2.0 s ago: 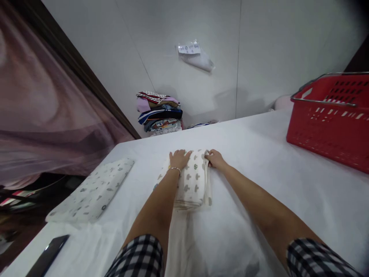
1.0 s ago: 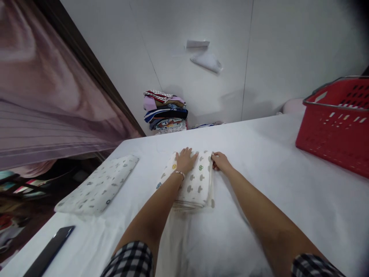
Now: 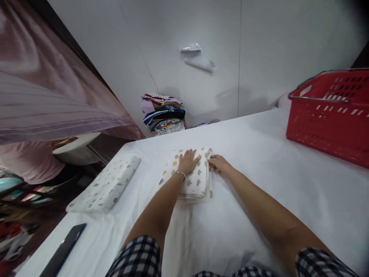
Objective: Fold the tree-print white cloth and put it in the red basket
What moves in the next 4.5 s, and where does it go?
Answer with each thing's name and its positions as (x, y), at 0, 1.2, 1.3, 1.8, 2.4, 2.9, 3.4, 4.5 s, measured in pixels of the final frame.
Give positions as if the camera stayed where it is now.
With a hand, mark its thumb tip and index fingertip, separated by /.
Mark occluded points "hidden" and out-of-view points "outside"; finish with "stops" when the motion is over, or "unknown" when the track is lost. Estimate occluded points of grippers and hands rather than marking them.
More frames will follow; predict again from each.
left hand: (199, 158)/(196, 151) (199, 165)/(199, 163) (199, 165)/(199, 163) (200, 163)/(200, 163) (190, 156)/(187, 152) (191, 157)/(187, 152) (191, 157)/(188, 152) (199, 184)/(201, 180)
right hand: (207, 160)/(208, 158) (205, 162)/(208, 165) (206, 161)/(208, 162) (206, 155)/(205, 154) (211, 153)/(208, 155) (210, 154)/(209, 151) (212, 150)/(209, 150) (211, 182)/(210, 179)

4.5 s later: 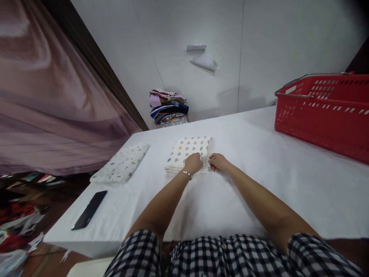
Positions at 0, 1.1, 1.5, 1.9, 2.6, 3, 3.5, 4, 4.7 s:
left hand: (200, 162)/(201, 159) (197, 161)/(199, 159) (187, 151)/(184, 149) (185, 154)/(181, 149) (203, 158)/(202, 153) (208, 164)/(207, 155) (202, 178)/(199, 166) (171, 166)/(173, 164) (172, 163)/(169, 161)
right hand: (209, 162)/(208, 160) (203, 160)/(208, 163) (203, 161)/(208, 162) (206, 163)/(211, 162) (207, 160)/(211, 162) (207, 148)/(204, 144) (197, 153)/(200, 148) (190, 161)/(191, 154) (202, 146)/(204, 139)

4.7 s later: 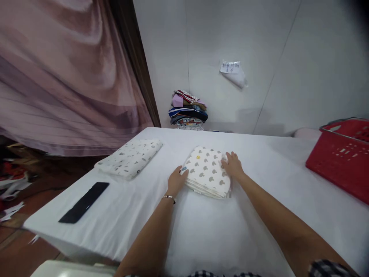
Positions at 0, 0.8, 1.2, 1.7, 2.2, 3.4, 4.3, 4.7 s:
folded white tree-print cloth: (207, 171) (208, 173) (232, 186) (232, 188) (234, 185) (236, 186) (230, 185) (227, 185)
left hand: (187, 170)/(183, 167) (186, 169)/(182, 167) (217, 205)/(215, 195) (214, 197)/(214, 197) (200, 175)/(197, 165) (212, 170)/(212, 163) (214, 181)/(206, 169) (217, 191)/(204, 176)
right hand: (222, 161)/(225, 154) (224, 176)/(234, 165) (248, 173)/(249, 163) (214, 179)/(211, 169) (213, 185)/(211, 176) (213, 190)/(211, 178) (243, 178)/(243, 170) (246, 176)/(250, 168)

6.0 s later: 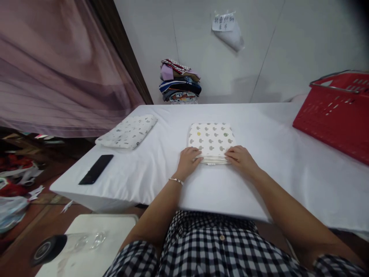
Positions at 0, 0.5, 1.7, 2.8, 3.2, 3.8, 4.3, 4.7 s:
right hand: (227, 157)/(224, 158) (227, 155)/(225, 158) (227, 157)/(225, 160) (224, 159)/(222, 159) (223, 161)/(221, 159) (224, 158)/(222, 159) (219, 161)/(220, 157) (223, 157)/(220, 156)

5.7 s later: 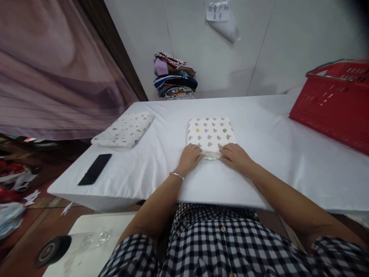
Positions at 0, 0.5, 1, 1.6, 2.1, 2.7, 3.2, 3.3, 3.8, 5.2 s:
left hand: (205, 155)/(202, 154) (205, 156)/(203, 153) (204, 153)/(203, 152) (203, 155)/(203, 151) (200, 156)/(203, 149) (197, 154)/(202, 150) stops
right hand: (221, 158)/(219, 153) (222, 156)/(218, 152) (222, 154)/(218, 150) (223, 157)/(219, 151) (226, 156)/(219, 149) (227, 153)/(219, 149) (226, 154)/(218, 150) (224, 155)/(217, 149) (208, 136)/(206, 130) (206, 124)/(207, 119)

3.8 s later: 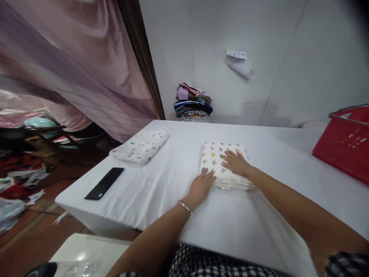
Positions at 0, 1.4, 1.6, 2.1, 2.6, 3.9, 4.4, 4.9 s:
folded white tree-print cloth: (225, 165) (225, 165) (225, 165) (225, 165) (225, 165) (224, 163) (235, 165) (234, 165)
left hand: (210, 182)/(216, 178) (209, 183)/(216, 178) (209, 183)/(216, 177) (208, 182)/(216, 177) (208, 182)/(216, 176) (207, 159)/(202, 157) (219, 164)/(212, 163) (217, 158)/(211, 161)
right hand: (222, 164)/(221, 156) (221, 150)/(222, 144) (206, 153)/(206, 146) (209, 153)/(209, 146) (212, 167)/(210, 158) (243, 156)/(250, 154) (250, 155)/(255, 151) (248, 155)/(253, 151)

